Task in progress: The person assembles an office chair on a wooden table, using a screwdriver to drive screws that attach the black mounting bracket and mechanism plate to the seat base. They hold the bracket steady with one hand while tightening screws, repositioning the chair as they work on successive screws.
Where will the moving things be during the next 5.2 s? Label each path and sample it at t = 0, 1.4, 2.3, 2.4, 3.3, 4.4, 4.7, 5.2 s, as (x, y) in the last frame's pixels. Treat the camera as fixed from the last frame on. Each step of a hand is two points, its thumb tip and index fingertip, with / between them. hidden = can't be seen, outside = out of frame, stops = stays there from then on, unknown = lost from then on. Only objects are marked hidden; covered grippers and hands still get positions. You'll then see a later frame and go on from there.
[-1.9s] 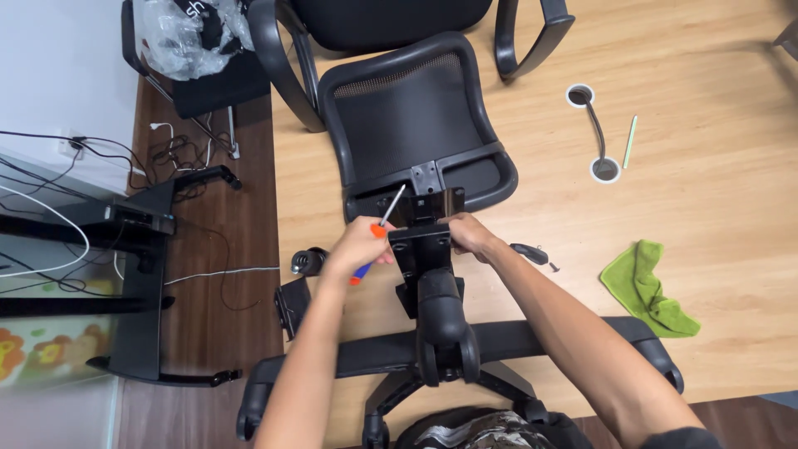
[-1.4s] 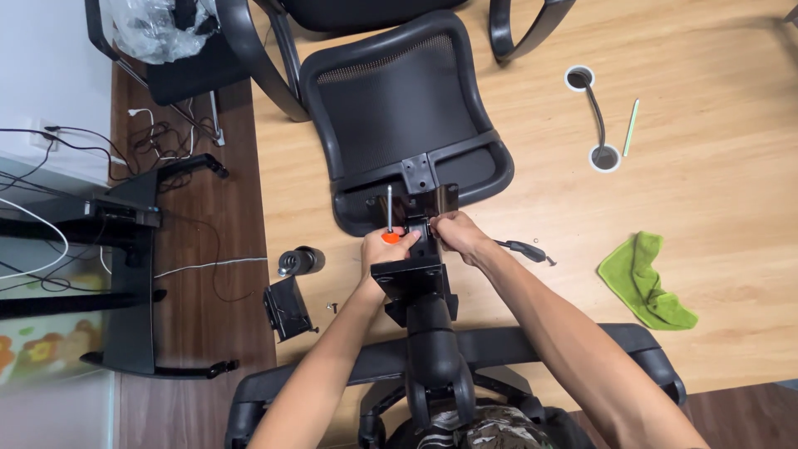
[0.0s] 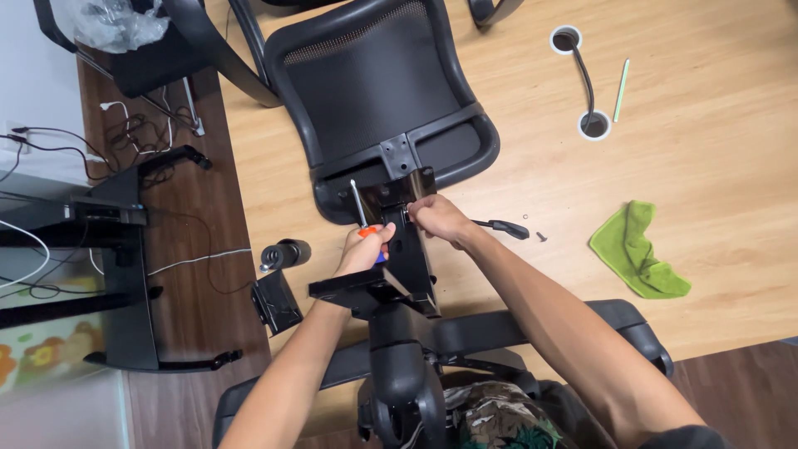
orange and blue screwdriver: (368, 232) (360, 228) (376, 257) (372, 249) (361, 221) (331, 194) (333, 156) (332, 168)
black metal mounting bracket: (362, 291) (365, 276) (355, 137) (354, 121) (347, 98) (361, 104) (354, 96) (350, 99)
wheeled chair base with column and mechanism plate: (401, 343) (398, 343) (412, 316) (414, 311) (411, 290) (426, 298) stops
left hand: (391, 225)/(387, 233) (385, 216)/(388, 236) (375, 195)/(391, 193) (376, 201)/(382, 203) (384, 212)/(379, 211) (346, 169)/(338, 157) (370, 139)/(357, 151) (375, 156)/(346, 181)
right hand: (410, 206)/(413, 223) (425, 251)/(398, 258) (365, 195)/(355, 186) (364, 165)/(352, 182) (343, 94)/(335, 105) (361, 90)/(354, 106) (413, 108)/(419, 143) (419, 202)/(421, 214)

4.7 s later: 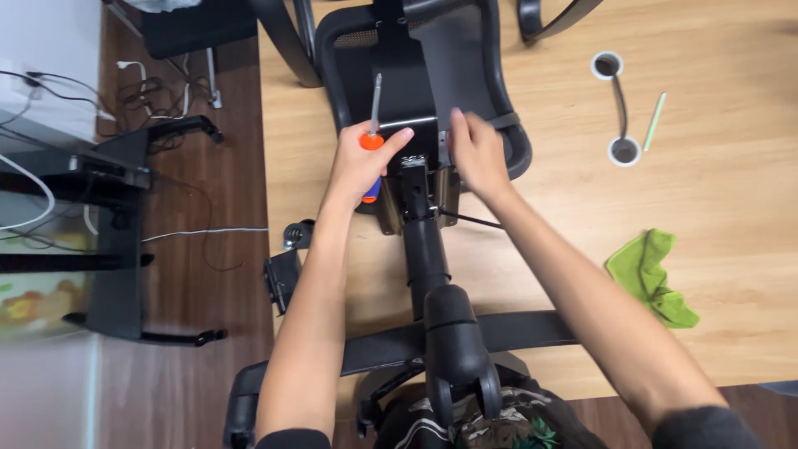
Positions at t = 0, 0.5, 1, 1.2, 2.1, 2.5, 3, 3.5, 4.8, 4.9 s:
orange and blue screwdriver: (372, 143) (375, 153) (387, 161) (387, 162) (392, 169) (368, 171) (365, 158) (383, 187) (357, 200) (370, 198)
black metal mounting bracket: (403, 90) (405, 90) (423, 88) (420, 88) (426, 97) (398, 107) (392, 108) (409, 117) (372, 126) (389, 124)
wheeled chair base with column and mechanism plate: (434, 293) (432, 292) (426, 297) (425, 297) (418, 302) (419, 309) (420, 312) (426, 315) (428, 319) (429, 321)
left hand: (411, 132)/(394, 143) (419, 147)/(385, 168) (434, 162)/(390, 177) (434, 164)/(405, 177) (436, 175)/(392, 184) (410, 171)/(366, 189) (405, 152)/(384, 168) (426, 185)/(384, 202) (394, 184)/(365, 210) (410, 187)/(393, 198)
right hand: (453, 111)/(450, 146) (436, 204)/(437, 215) (437, 184)/(435, 213) (438, 183)/(435, 214) (430, 213)/(427, 224) (419, 218)/(422, 231) (421, 224)/(422, 239) (434, 219)/(431, 235) (431, 229)/(429, 235) (430, 228)/(429, 234)

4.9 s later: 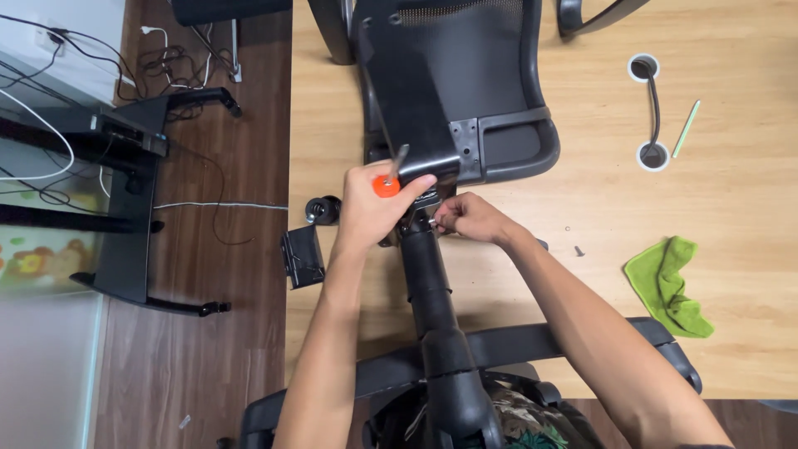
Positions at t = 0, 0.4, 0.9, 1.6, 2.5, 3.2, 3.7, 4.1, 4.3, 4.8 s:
orange and blue screwdriver: (387, 185) (374, 171) (381, 149) (372, 158) (381, 155) (376, 243) (375, 241) (377, 241) (378, 239) (382, 233)
black metal mounting bracket: (411, 110) (401, 103) (409, 94) (404, 95) (406, 94) (430, 88) (438, 85) (439, 86) (437, 87) (430, 91)
left hand: (428, 176)/(409, 186) (415, 166)/(382, 186) (420, 146)/(384, 164) (411, 155)/(369, 170) (420, 155)/(391, 170) (375, 251)/(369, 242) (377, 242)/(368, 239) (381, 241)/(372, 238) (380, 241)/(373, 238) (396, 232)/(384, 236)
right hand: (438, 219)/(436, 225) (433, 222)/(437, 229) (435, 220)/(435, 230) (438, 219)/(439, 227) (436, 118)/(418, 138) (454, 103)/(449, 126) (465, 104)/(463, 137) (466, 104)/(468, 138) (466, 104)/(468, 136) (458, 105)/(462, 137)

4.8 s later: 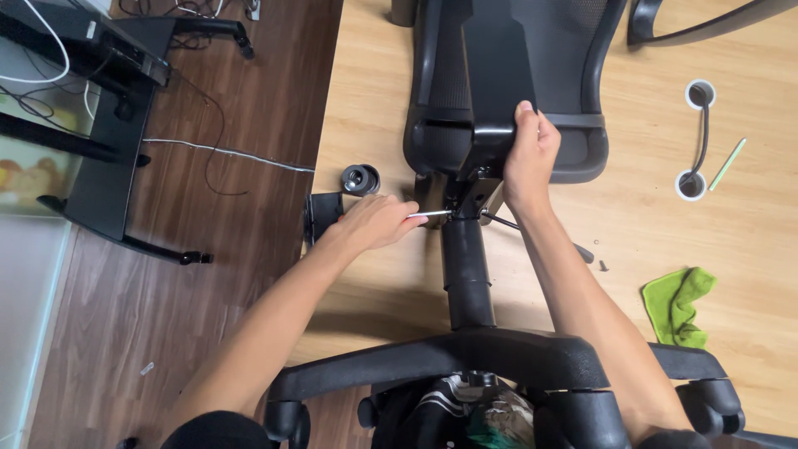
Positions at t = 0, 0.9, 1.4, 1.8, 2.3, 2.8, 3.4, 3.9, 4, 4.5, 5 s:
orange and blue screwdriver: (407, 217) (398, 218) (409, 213) (413, 212) (419, 209) (419, 210) (425, 134) (446, 98) (447, 97) (471, 102) (471, 100)
black metal mounting bracket: (500, 80) (514, 81) (516, 82) (514, 81) (511, 81) (507, 81) (512, 69) (476, 52) (477, 47) (522, 50) (518, 52)
wheeled chair base with column and mechanism plate: (470, 306) (469, 305) (468, 305) (469, 306) (470, 304) (471, 304) (475, 299) (474, 288) (474, 285) (471, 274) (471, 277)
left hand: (423, 218)/(407, 220) (412, 220)/(396, 223) (423, 215)/(410, 220) (426, 215)/(413, 221) (427, 212)/(415, 219) (429, 213)/(416, 219) (467, 126)/(461, 127) (491, 81)/(480, 97) (489, 80)/(478, 95) (516, 99)/(484, 118) (514, 90)/(488, 114)
right hand: (527, 102)/(521, 135) (542, 99)/(531, 133) (544, 99)/(532, 131) (542, 99)/(530, 131) (541, 97)/(525, 125) (539, 97)/(530, 132) (541, 90)/(527, 120) (532, 145)/(520, 166) (500, 169)/(497, 196) (489, 175)/(478, 187) (494, 170)/(483, 193)

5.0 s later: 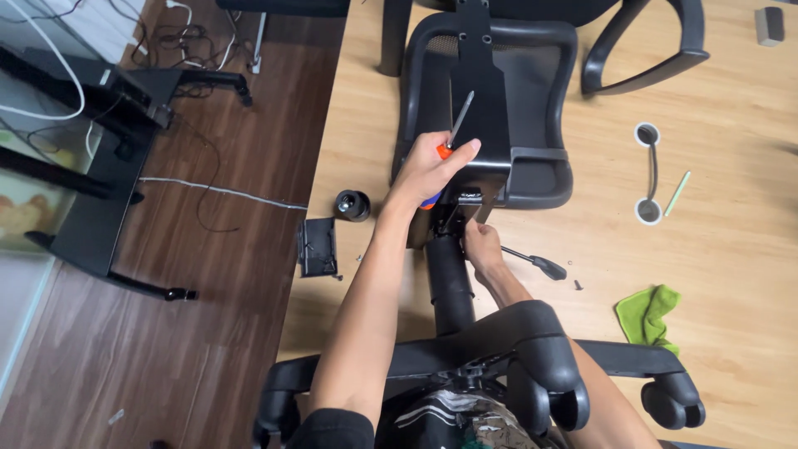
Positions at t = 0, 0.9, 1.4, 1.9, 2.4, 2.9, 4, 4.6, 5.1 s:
orange and blue screwdriver: (444, 152) (430, 150) (437, 152) (420, 149) (420, 143) (406, 149) (507, 204) (527, 230) (508, 236)
black metal mounting bracket: (480, 115) (465, 109) (477, 114) (452, 106) (449, 106) (440, 104) (435, 111) (468, 118) (454, 115)
wheeled chair base with column and mechanism plate: (453, 312) (450, 314) (448, 315) (449, 313) (449, 313) (454, 310) (449, 315) (444, 327) (453, 326)
left hand: (479, 144)/(459, 164) (464, 140)/(442, 158) (472, 146)/(449, 164) (452, 135)/(432, 157) (452, 127)/(435, 149) (436, 129)/(416, 157) (434, 125)/(447, 124) (474, 146)/(475, 130) (459, 138)/(466, 130)
right hand: (469, 215)/(461, 236) (453, 235)/(464, 241) (450, 232)/(462, 237) (453, 230)/(463, 235) (452, 234)/(464, 239) (471, 211)/(471, 216) (497, 211)/(491, 201) (522, 212)/(512, 224) (503, 220)/(494, 233)

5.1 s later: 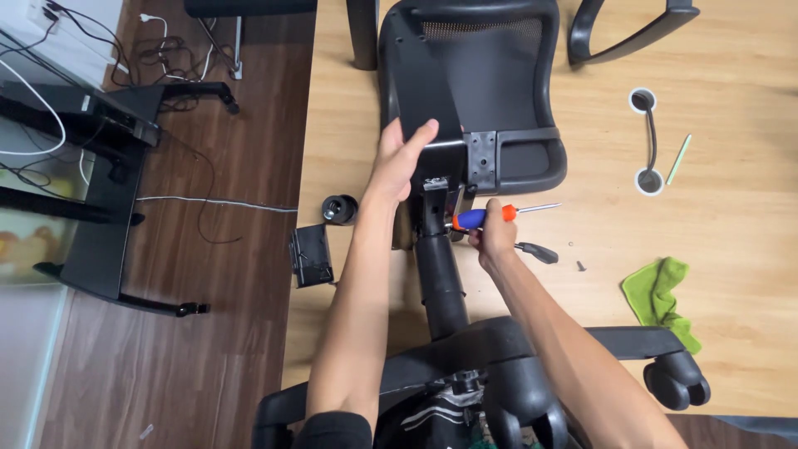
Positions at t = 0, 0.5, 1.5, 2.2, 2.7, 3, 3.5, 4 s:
orange and blue screwdriver: (499, 215) (500, 219) (511, 267) (526, 221) (486, 233) (497, 231) (516, 226) (519, 212)
black metal mounting bracket: (428, 97) (438, 101) (490, 101) (485, 93) (483, 90) (481, 93) (487, 93) (492, 91)
wheeled chair base with column and mechanism plate: (445, 312) (442, 313) (462, 300) stops
left hand: (434, 121)/(441, 111) (442, 128)/(445, 115) (492, 134)/(495, 114) (487, 130)/(491, 115) (485, 124)/(490, 115) (483, 126)/(487, 114) (493, 127)/(495, 107) (495, 126)/(497, 107)
right hand: (492, 199)/(484, 213) (491, 204)/(483, 215) (500, 252)/(518, 218) (529, 198)/(523, 210) (484, 243)/(495, 227) (507, 241)/(497, 224) (511, 234)/(516, 224) (514, 219)/(519, 200)

